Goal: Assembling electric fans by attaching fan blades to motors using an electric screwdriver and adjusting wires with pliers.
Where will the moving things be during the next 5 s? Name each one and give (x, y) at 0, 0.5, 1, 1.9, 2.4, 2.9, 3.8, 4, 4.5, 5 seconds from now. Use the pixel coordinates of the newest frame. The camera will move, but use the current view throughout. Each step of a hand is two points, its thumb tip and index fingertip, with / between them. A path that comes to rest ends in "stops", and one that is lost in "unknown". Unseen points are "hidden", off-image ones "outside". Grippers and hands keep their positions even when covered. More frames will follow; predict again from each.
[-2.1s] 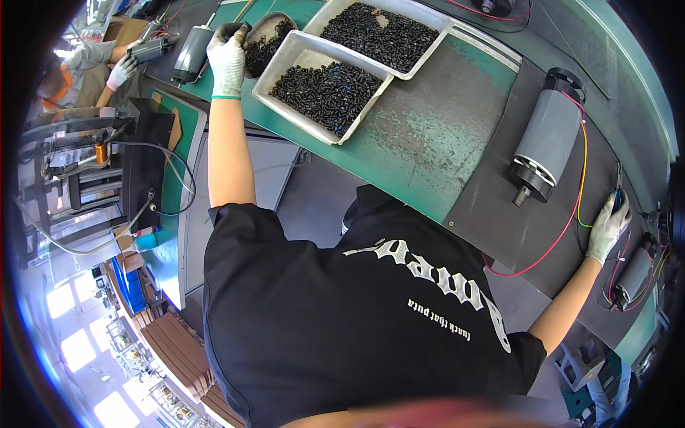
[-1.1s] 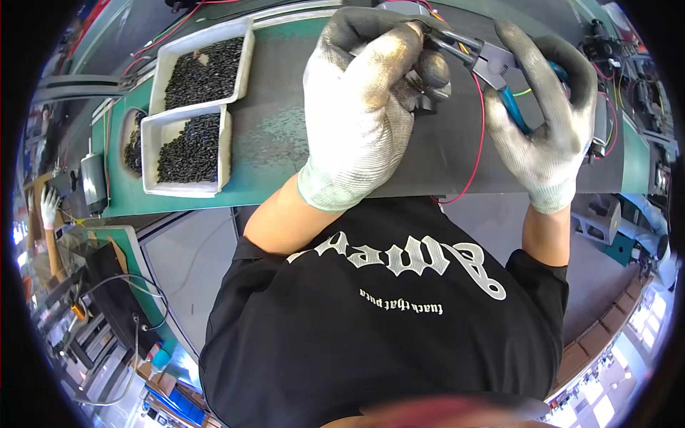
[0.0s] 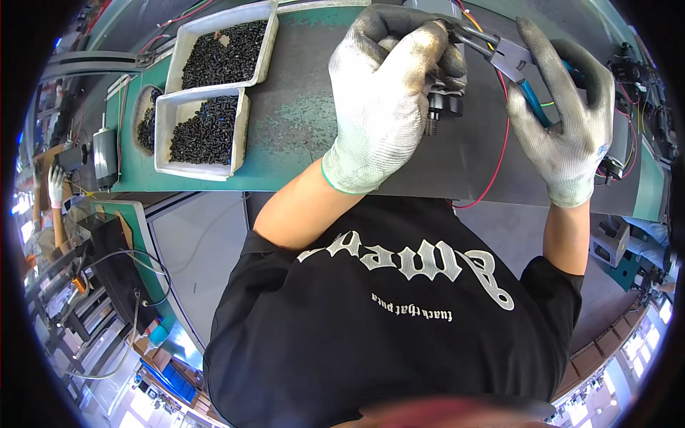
blue-handled pliers: (513, 63) (536, 8) (623, 106) (543, 71) stops
gray motor with black fan and wires: (447, 88) (435, 46) (554, 27) (500, 111) outside outside stops
gray motor with black fan and wires: hidden hidden hidden outside outside outside (411, 5) (409, 31) (429, 42) (429, 42)
gray and black electric screwdriver: (627, 67) (627, 67) (627, 67) (627, 67) (627, 67) (627, 67) (627, 67) (627, 67) (627, 67) (645, 92)
left hand: (432, 29)/(432, 26) outside (536, 80)/outside (508, 188)/(543, 34) (433, 217)/(434, 174) outside (491, 209)/(480, 185) (216, 52)/(205, 43) (214, 43)/(211, 37) (219, 33)/(218, 33)
right hand: (520, 87)/(525, 33) (518, 36)/(513, 14) (586, 132)/(569, 62) (523, 93)/(536, 63) outside outside (446, 9)/outside (450, 37)/(450, 19) (629, 82)/(642, 86) (625, 73)/(631, 58)

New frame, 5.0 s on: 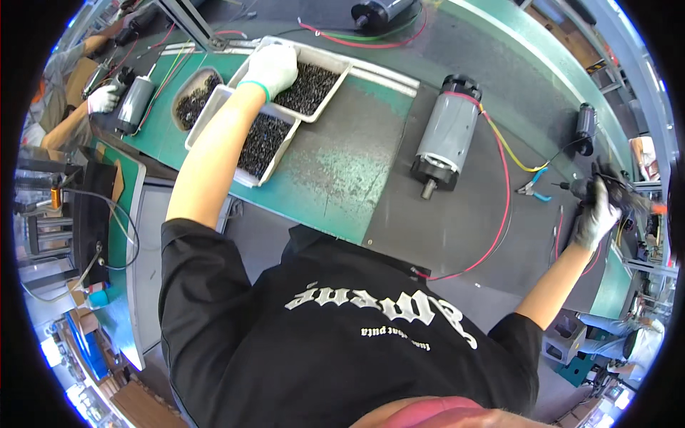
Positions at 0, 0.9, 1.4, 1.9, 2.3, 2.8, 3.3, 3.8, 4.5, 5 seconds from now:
gray and black electric screwdriver: (607, 192) hidden hidden hidden (512, 193) (512, 193) (478, 188) (499, 190) (564, 216) (563, 214)
left hand: (288, 63)/(286, 61) (430, 153)/(444, 150) (445, 214)/(439, 220) (424, 186)/(436, 195) (432, 195)/(440, 202) (441, 200)/(438, 196) (445, 205)/(437, 200) (439, 196)/(436, 196) (223, 117)/(223, 108) (223, 120)/(220, 116)

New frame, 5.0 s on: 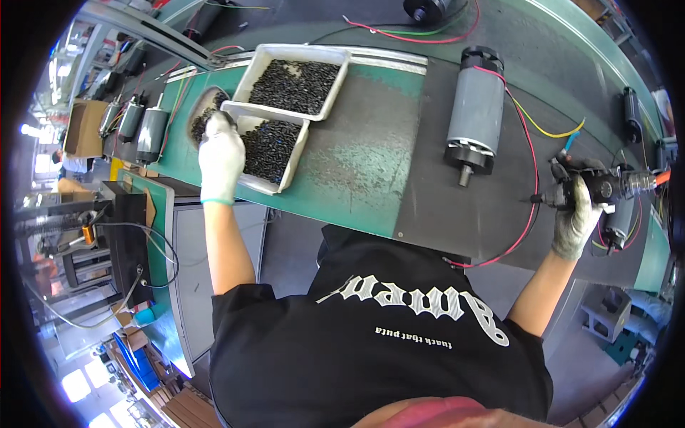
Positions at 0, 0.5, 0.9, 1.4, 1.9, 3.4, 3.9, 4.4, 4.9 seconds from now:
blue-handled pliers: (567, 147) (567, 147) (567, 147) (567, 147) (567, 147) (567, 147) (562, 171) (560, 177) (583, 180)
gray and black electric screwdriver: (599, 187) (604, 214) (588, 218) (558, 182) (547, 179) (646, 161) (635, 161) stops
left hand: (235, 128)/(232, 125) (461, 165)/(493, 168) (479, 185)/(487, 197) (457, 167)/(467, 177) (460, 169)/(472, 179) (352, 171)/(350, 169) (207, 99)/(203, 102) (194, 105)/(193, 104) (232, 92)/(241, 90)
right hand: (579, 180)/(588, 161) (625, 246)/(646, 208) (623, 247)/(632, 218) (587, 176)/(574, 145) (582, 181)/(571, 152) (626, 143)/(628, 136) (574, 181)/(580, 161) (570, 191)/(579, 172) (580, 187)/(587, 168)

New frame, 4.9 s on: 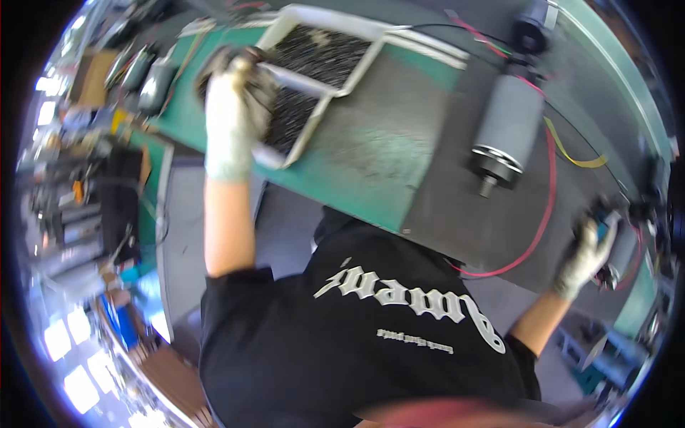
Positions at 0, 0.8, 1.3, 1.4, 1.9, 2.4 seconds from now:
blue-handled pliers: (601, 221) (599, 181) (584, 126) (596, 140) (667, 270) (646, 218)
gray motor with black fan and wires: (508, 126) (508, 126) (505, 120) (505, 127) (548, 173) (529, 192)
left hand: (246, 54)/(256, 52) (538, 108)/(535, 109) (548, 72)/(505, 59) (554, 78)/(511, 58) (539, 247)/(605, 142) (530, 261)/(575, 211)
right hand: (591, 220)/(600, 203) (572, 174)/(589, 130) (568, 130)/(554, 115) (578, 140)/(563, 121) (620, 265)/(627, 182) (606, 190)/(644, 133)

